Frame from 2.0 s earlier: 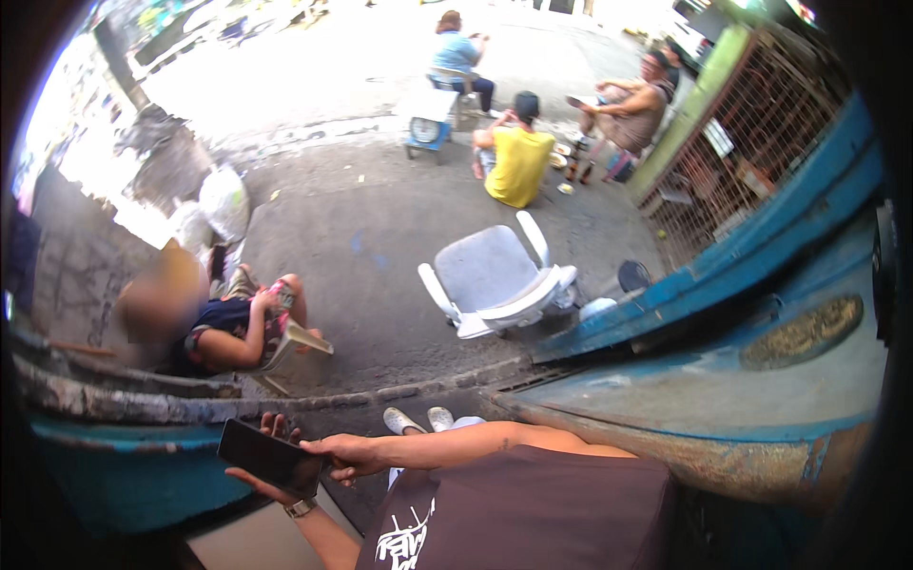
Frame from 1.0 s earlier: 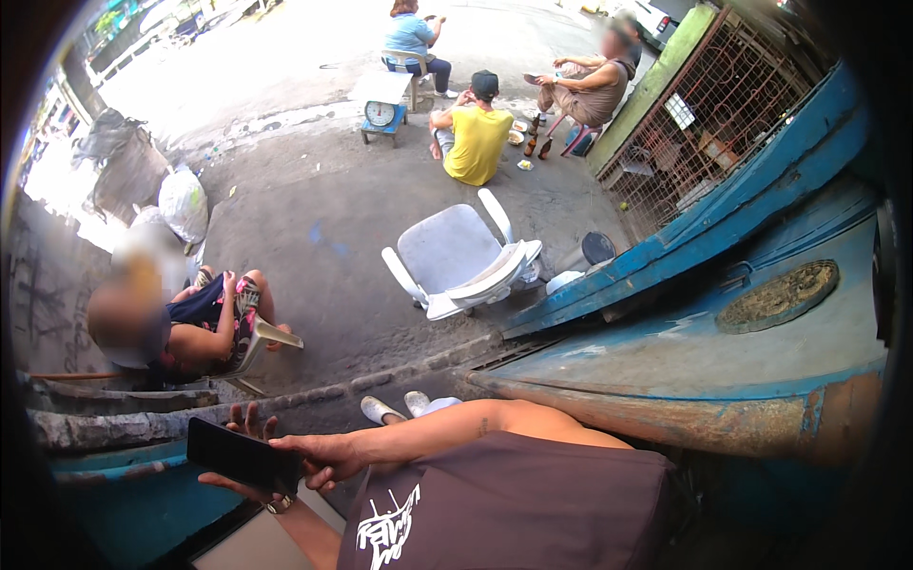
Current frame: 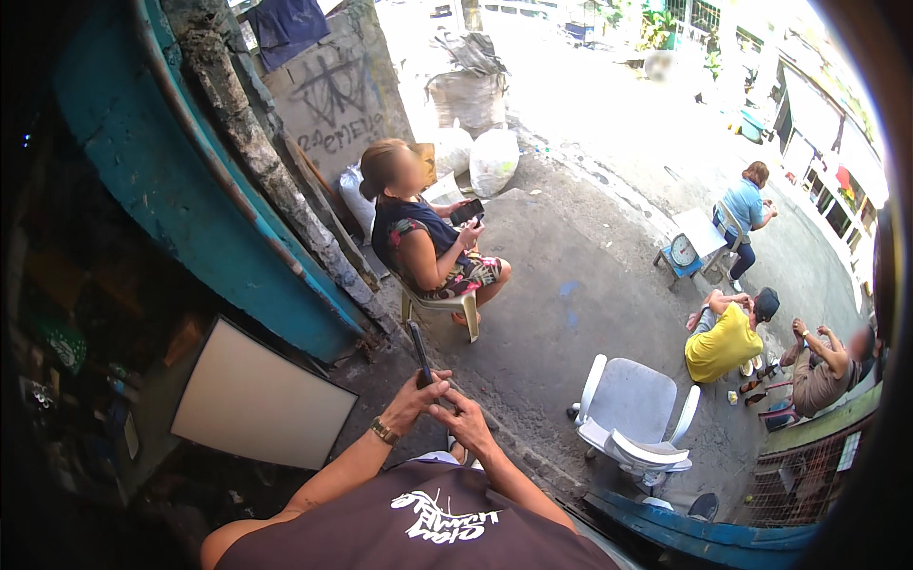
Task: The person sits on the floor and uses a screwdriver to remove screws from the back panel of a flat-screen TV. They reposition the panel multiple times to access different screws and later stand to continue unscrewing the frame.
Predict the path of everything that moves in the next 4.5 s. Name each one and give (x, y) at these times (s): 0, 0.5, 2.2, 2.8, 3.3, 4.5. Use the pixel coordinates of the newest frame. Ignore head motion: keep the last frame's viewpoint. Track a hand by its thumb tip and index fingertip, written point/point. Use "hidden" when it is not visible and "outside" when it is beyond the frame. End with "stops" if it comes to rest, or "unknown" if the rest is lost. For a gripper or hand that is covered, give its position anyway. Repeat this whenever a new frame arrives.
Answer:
black smartphone: (421, 353) (337, 444) (136, 450) (139, 440) stops
small orange-handled screwdriver: hidden (512, 423) hidden hidden (261, 454) (182, 440)
left hand: (443, 384)/(445, 375) (356, 453)/(336, 462) (147, 452)/(142, 468) (143, 440)/(140, 454) (168, 434)/(169, 429) (188, 435)/(187, 436)
right hand: (428, 409)/(434, 377) (501, 416)/(504, 416) (354, 434)/(354, 424) (294, 465)/(297, 471) (256, 458)/(265, 455) (182, 444)/(190, 444)

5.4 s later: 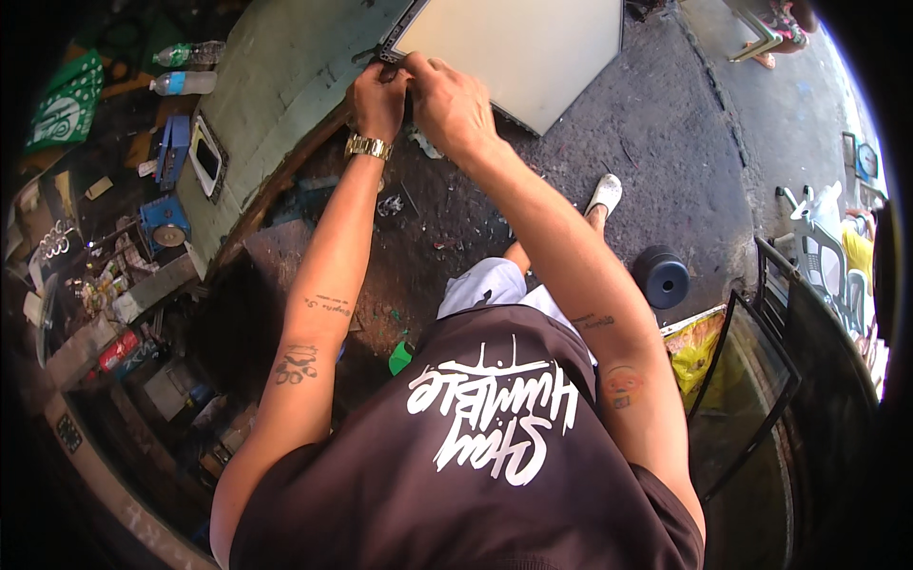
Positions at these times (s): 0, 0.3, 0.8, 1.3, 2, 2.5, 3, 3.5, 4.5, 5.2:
small orange-handled screwdriver: (410, 64) (410, 61) (412, 70) (414, 64) (410, 68) (406, 72) (487, 87) (495, 121) (499, 118) (695, 266)
left hand: (405, 68)/(396, 72) (402, 77)/(399, 65) (395, 80)/(398, 62) (395, 78)/(399, 61) (390, 70)/(396, 68) (381, 64)/(393, 67) (404, 90)/(397, 71) (468, 119)/(452, 98) (473, 105)/(464, 103) (506, 132)/(490, 131)
right hand: (407, 76)/(412, 60) (419, 54)/(434, 37) (418, 67)/(437, 50) (418, 62)/(435, 51) (419, 66)/(438, 50) (424, 62)/(429, 53) (487, 89)/(486, 85) (496, 120)/(496, 123) (504, 119)/(501, 121) (696, 263)/(694, 264)

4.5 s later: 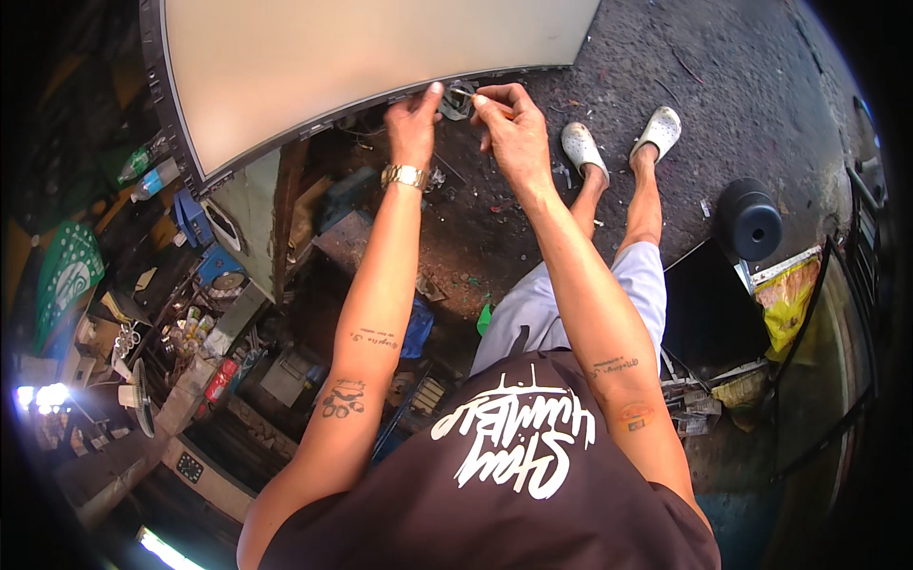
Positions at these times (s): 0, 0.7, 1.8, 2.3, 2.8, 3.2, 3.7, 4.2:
small orange-handled screwdriver: (472, 97) (790, 251) hidden hidden hidden hidden (746, 160) (721, 47)
thin black plastic TV bezel: (155, 71) (155, 71) hidden hidden hidden outside (426, 93) (426, 93)
left hand: (437, 84)/(431, 81) (480, 126)/(464, 123) unknown
right hand: (479, 98)/(479, 98) (791, 248)/(789, 247) unknown

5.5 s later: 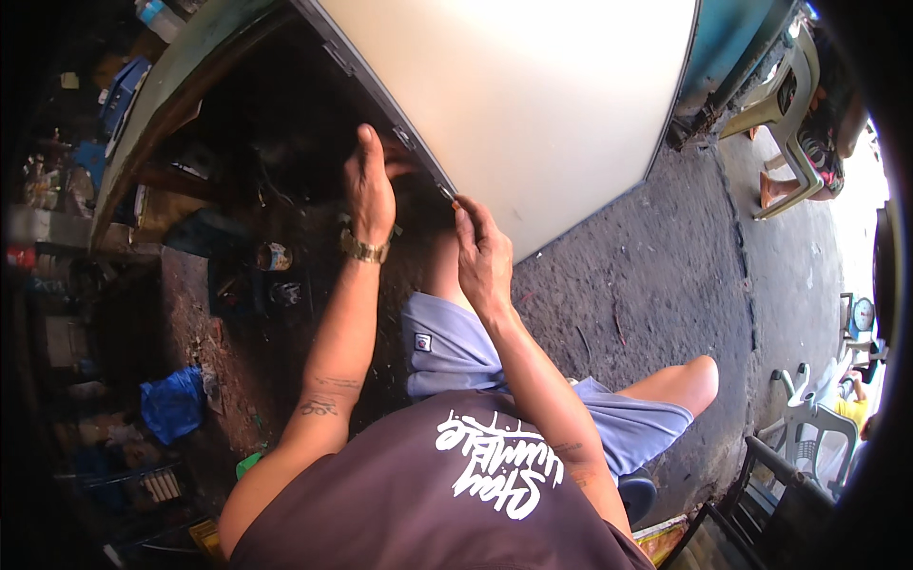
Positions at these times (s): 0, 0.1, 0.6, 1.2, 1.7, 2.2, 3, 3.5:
left hand: (368, 126)/(402, 131) (365, 138)/(404, 140) (379, 139)/(410, 145) (426, 190)/(434, 183) (440, 193)/(458, 196) (451, 192)/(466, 199) (441, 151)/(436, 167) (430, 143)/(413, 151)
right hand: (461, 211)/(462, 196) (460, 208)/(458, 196) (457, 218)/(460, 198) (453, 212)/(468, 188) (451, 212)/(472, 191) (470, 215)/(491, 194) (462, 202)/(479, 181) (460, 206)/(476, 192)

